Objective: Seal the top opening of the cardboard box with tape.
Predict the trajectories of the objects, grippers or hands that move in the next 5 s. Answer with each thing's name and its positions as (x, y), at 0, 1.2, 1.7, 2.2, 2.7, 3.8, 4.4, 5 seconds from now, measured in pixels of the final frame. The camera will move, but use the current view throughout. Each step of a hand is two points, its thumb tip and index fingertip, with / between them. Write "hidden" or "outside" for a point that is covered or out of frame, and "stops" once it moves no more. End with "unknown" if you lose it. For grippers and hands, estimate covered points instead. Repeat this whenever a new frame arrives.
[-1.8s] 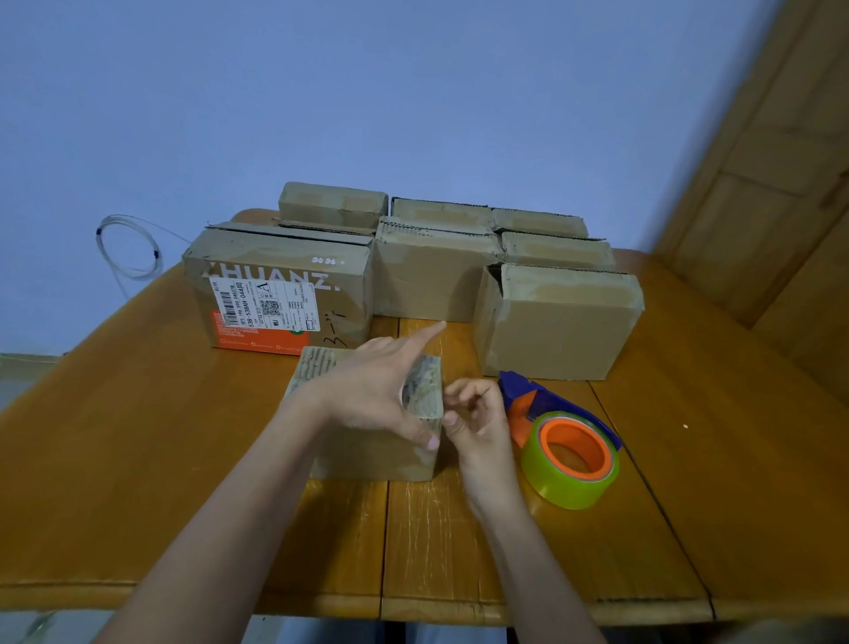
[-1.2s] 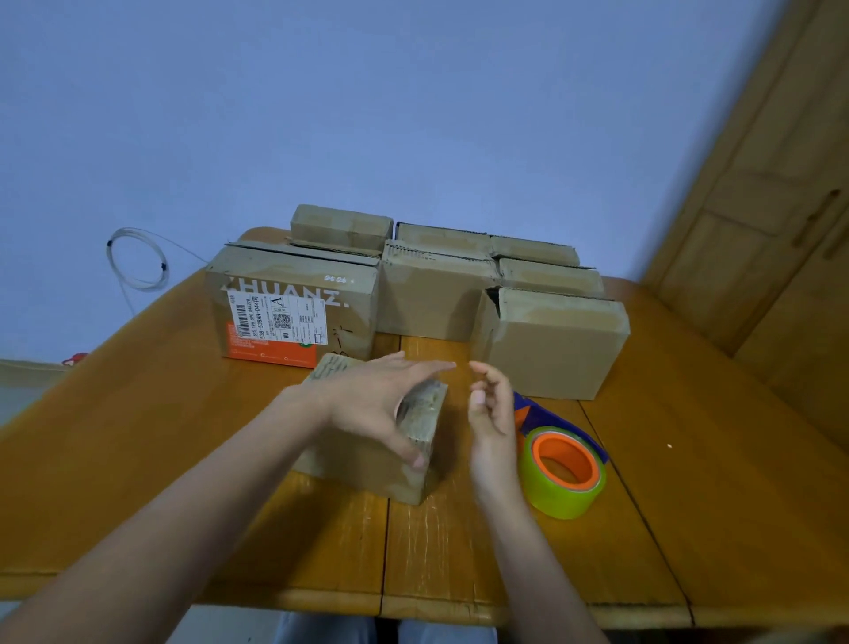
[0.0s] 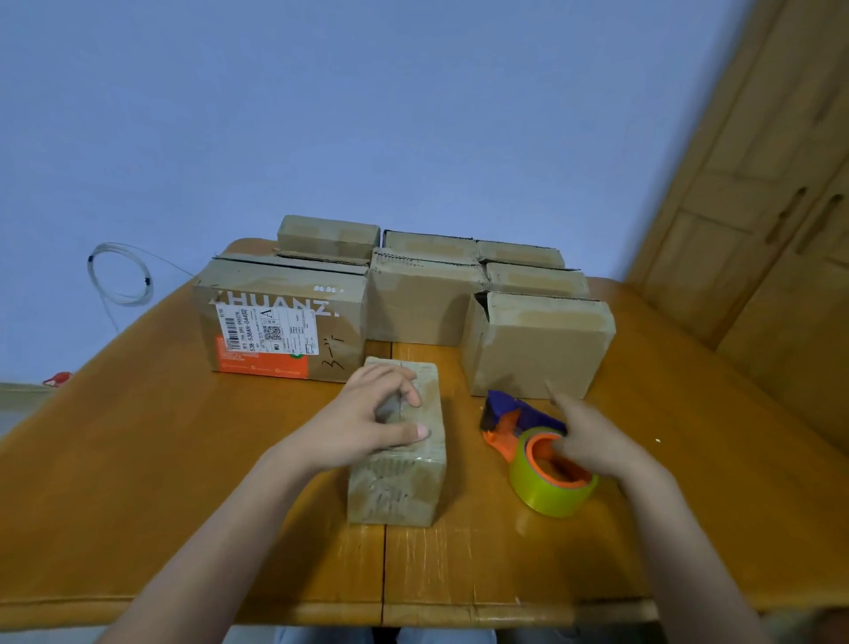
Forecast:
small taped cardboard box: (398, 442) (413, 460) stops
blue and orange tape dispenser with tape roll: (545, 458) (513, 361) (525, 351) (537, 350) (542, 341) (576, 335) (547, 354) (538, 332)
left hand: (429, 436)/(421, 411) (460, 330)/(453, 351) (433, 322)/(448, 343) (476, 316)/(481, 352) (452, 313)/(459, 341) (494, 291)/(500, 337) (470, 322)/(470, 346) (448, 307)/(442, 322)
right hand: (549, 443)/(543, 382) (551, 352)/(496, 290) (565, 342)/(520, 281) (575, 343)/(531, 277) (576, 323)/(536, 286) (618, 322)/(576, 282) (569, 341)/(545, 308) (554, 330)/(521, 273)

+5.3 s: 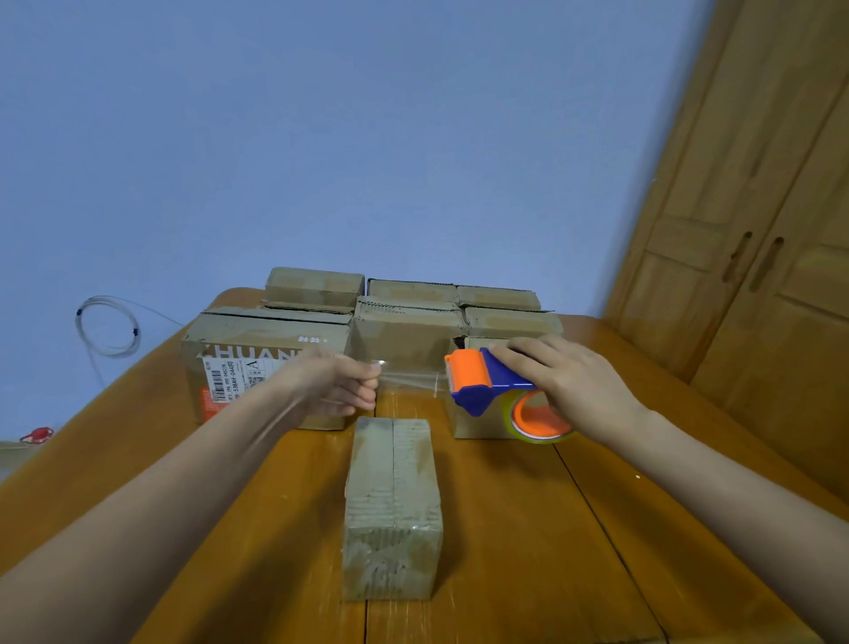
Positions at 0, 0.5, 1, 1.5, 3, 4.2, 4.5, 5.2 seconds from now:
small taped cardboard box: (393, 507) (393, 507) (393, 507) (393, 507) (325, 491) (321, 495) (323, 494) (322, 487)
blue and orange tape dispenser with tape roll: (517, 394) (530, 410) (512, 416) (503, 441) (441, 496) (451, 518) (453, 513) (490, 487)
left hand: (386, 372)/(377, 386) (330, 393)/(322, 411) (321, 399)/(313, 416) (323, 426)/(318, 444) (407, 444)/(359, 407) (399, 434)/(353, 392) (401, 446)/(354, 387) (399, 447)/(360, 386)
right hand: (531, 389)/(498, 341) (543, 415)/(508, 362) (528, 422)/(493, 372) (515, 445)/(485, 392) (443, 566)/(451, 472) (456, 505)/(420, 444) (449, 491)/(416, 441) (480, 452)/(443, 447)

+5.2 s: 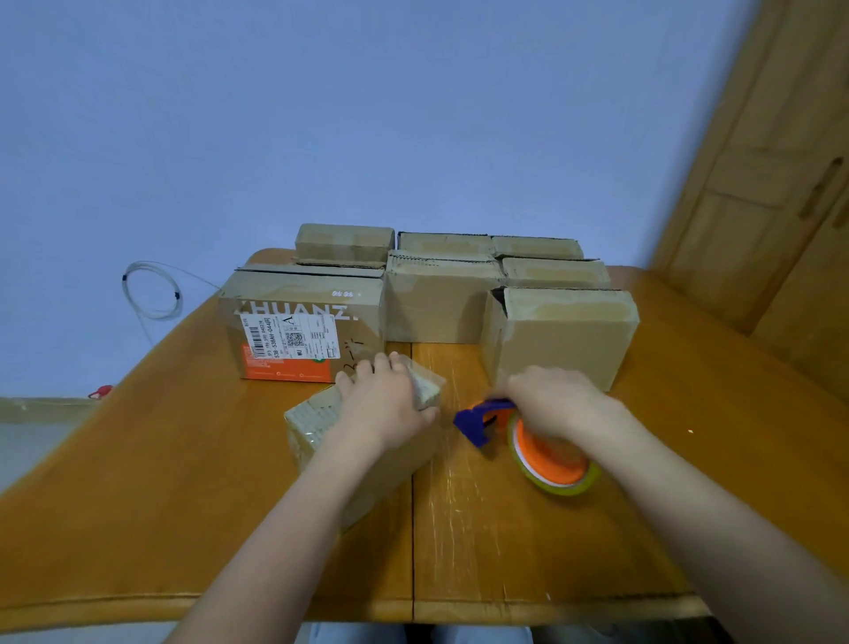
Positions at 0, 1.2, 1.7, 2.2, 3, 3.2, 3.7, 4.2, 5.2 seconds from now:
small taped cardboard box: (365, 440) (357, 435) (350, 437) stops
left hand: (439, 401)/(397, 340) (416, 457)/(412, 360) (412, 456)/(410, 363) (411, 453)/(410, 360) (414, 454)/(411, 367) (413, 463)/(411, 370) stops
right hand: (525, 405)/(485, 401) (444, 431)/(419, 383) (437, 451)/(415, 398) (436, 448)/(415, 414) (449, 418)/(431, 393) (425, 383)/(422, 355) (421, 387)/(410, 386) (422, 388)/(413, 384) (409, 436)/(410, 448)

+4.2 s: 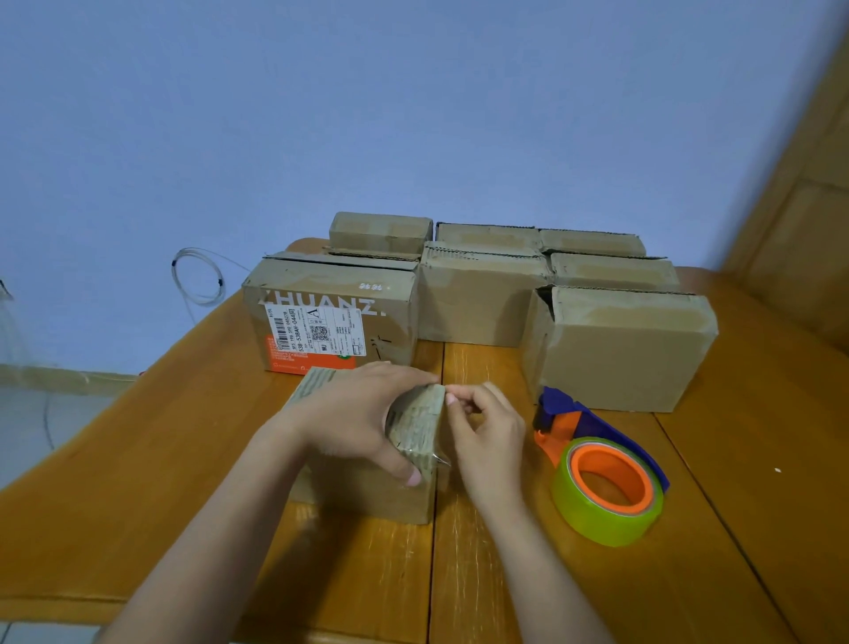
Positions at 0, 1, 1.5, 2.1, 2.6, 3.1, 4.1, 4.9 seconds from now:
small taped cardboard box: (369, 447) (367, 448) (360, 448) (364, 449) (363, 450) (347, 448) (481, 375) (478, 352)
left hand: (427, 481)/(446, 374) (431, 483)/(444, 374) (426, 486)/(442, 371) (432, 484)/(441, 365) (432, 442)/(435, 363) (356, 390)/(361, 334) (480, 372)/(480, 317) (478, 341)/(477, 300)
right hand: (451, 395)/(442, 391) (433, 453)/(433, 465) (430, 455)/(435, 425) (471, 419)/(455, 406) (440, 456)/(437, 419) (431, 415)/(432, 363) (501, 422)/(496, 368) (523, 313)/(507, 313)

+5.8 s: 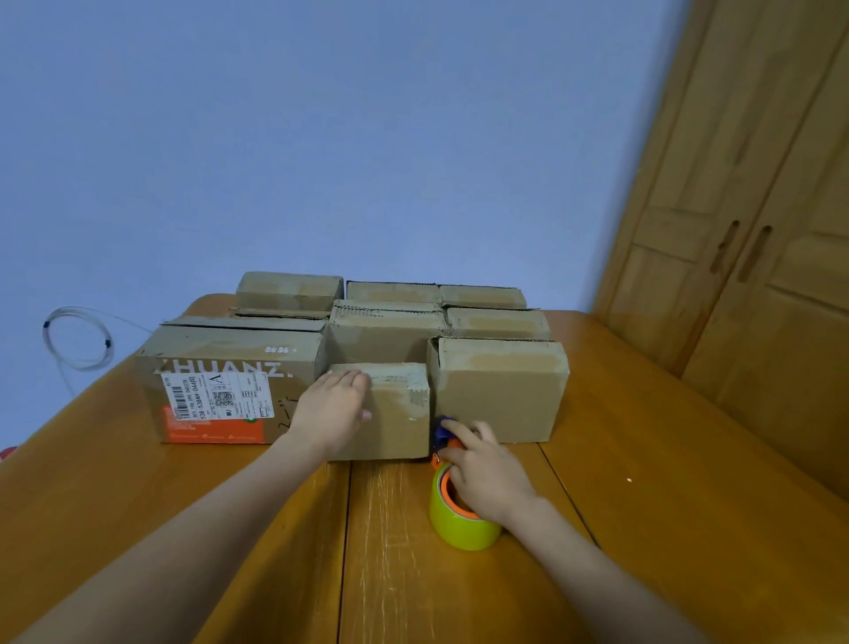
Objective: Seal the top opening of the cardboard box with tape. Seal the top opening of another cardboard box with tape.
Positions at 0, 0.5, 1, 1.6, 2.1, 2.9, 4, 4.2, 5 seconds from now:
small taped cardboard box: (378, 412) (387, 406) (387, 408) (386, 408) (383, 408) (386, 394) (381, 383) stops
blue and orange tape dispenser with tape roll: (464, 494) (493, 502) (473, 498) (480, 498) (486, 493) stops
medium plain cardboard box: (499, 389) (499, 389) (499, 389) (499, 389) (499, 389) (498, 389) (531, 378) (541, 340) (270, 505)
left hand: (373, 402)/(371, 366) (379, 398)/(382, 363) (377, 398)/(382, 363) (378, 400)/(383, 355) (382, 402)/(378, 358) (440, 362)/(426, 311) (512, 357)/(508, 316) (524, 328)/(517, 286) (233, 493)/(236, 424)
right hand: (449, 458)/(434, 445) (476, 465)/(458, 451) (458, 457)/(450, 446) (475, 435)/(455, 404) (427, 395)/(405, 378) (524, 343)/(515, 311) (569, 364)/(562, 328) (587, 332)/(582, 295) (322, 490)/(320, 449)

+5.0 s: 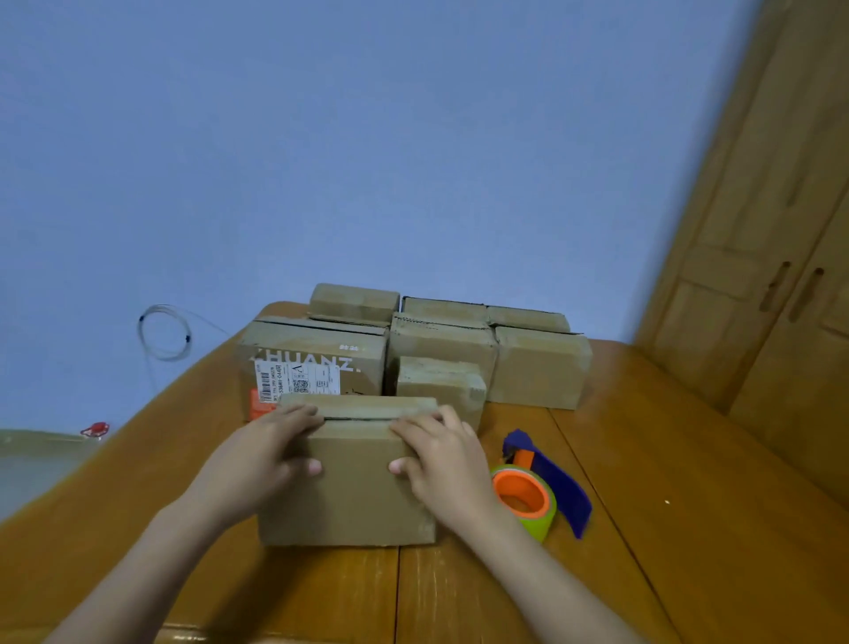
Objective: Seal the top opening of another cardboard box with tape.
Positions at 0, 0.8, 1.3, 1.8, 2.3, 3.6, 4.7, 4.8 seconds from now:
blue and orange tape dispenser with tape roll: (533, 491) (524, 496) (548, 426) (517, 385) (510, 398) (571, 390) (573, 371) (575, 373)
medium plain cardboard box: (350, 471) (364, 466) (411, 470) (427, 470) stops
left hand: (324, 456)/(326, 402) (380, 459)/(381, 396) (439, 472)/(426, 398) (462, 335)/(469, 391) (466, 364)/(472, 379) (399, 374)/(363, 384) (398, 375)/(387, 356) (396, 372)/(388, 378)
right hand: (393, 463)/(391, 431) (530, 489)/(538, 467) (569, 430)/(550, 377) (553, 386)/(520, 320) (547, 399)/(503, 339) (578, 400)/(566, 348) (589, 375)/(584, 332) (596, 374)/(587, 333)

